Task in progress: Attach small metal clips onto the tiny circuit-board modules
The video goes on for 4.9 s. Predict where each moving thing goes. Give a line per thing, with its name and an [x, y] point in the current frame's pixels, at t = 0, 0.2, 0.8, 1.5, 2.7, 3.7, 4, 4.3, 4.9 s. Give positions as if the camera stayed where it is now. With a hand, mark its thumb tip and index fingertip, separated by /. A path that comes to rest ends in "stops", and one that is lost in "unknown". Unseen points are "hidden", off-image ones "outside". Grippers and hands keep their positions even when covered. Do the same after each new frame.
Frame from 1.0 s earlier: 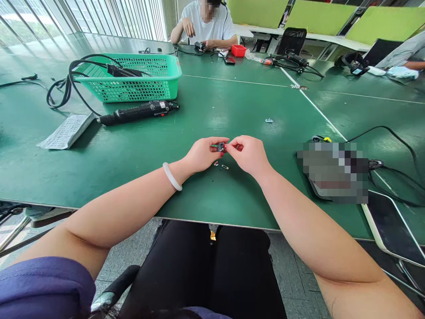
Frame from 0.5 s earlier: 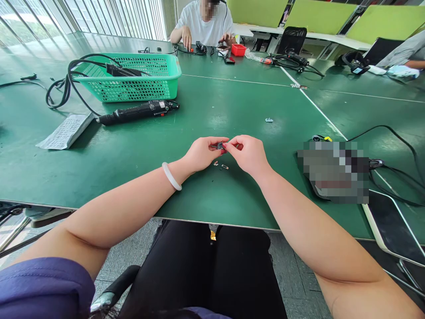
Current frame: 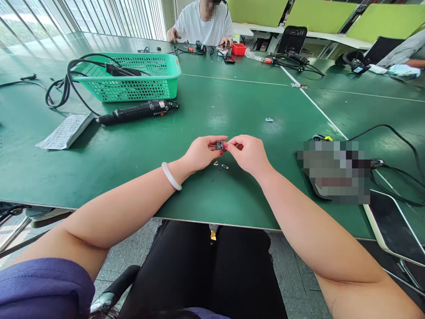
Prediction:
tiny circuit-board module: [220, 145] [219, 146] [220, 146] [220, 146] [222, 148] [221, 147] [219, 145] [213, 140] [217, 150]
small metal clip: [216, 163] [216, 163] [216, 163] [216, 163] [216, 163] [216, 163] [216, 163] [216, 163] [221, 150]
left hand: [224, 153]/[227, 139] [223, 154]/[227, 139] [223, 155]/[231, 142] [225, 152]/[230, 142] [222, 157]/[229, 141] [226, 154]/[228, 140] [225, 150]/[230, 142] [214, 144]/[220, 138] [219, 153]/[227, 148]
right hand: [226, 145]/[227, 151] [227, 145]/[228, 153] [226, 145]/[228, 153] [226, 147]/[224, 150] [226, 147]/[224, 151] [226, 146]/[224, 151] [226, 146]/[224, 151] [222, 155]/[223, 158] [225, 148]/[221, 153]

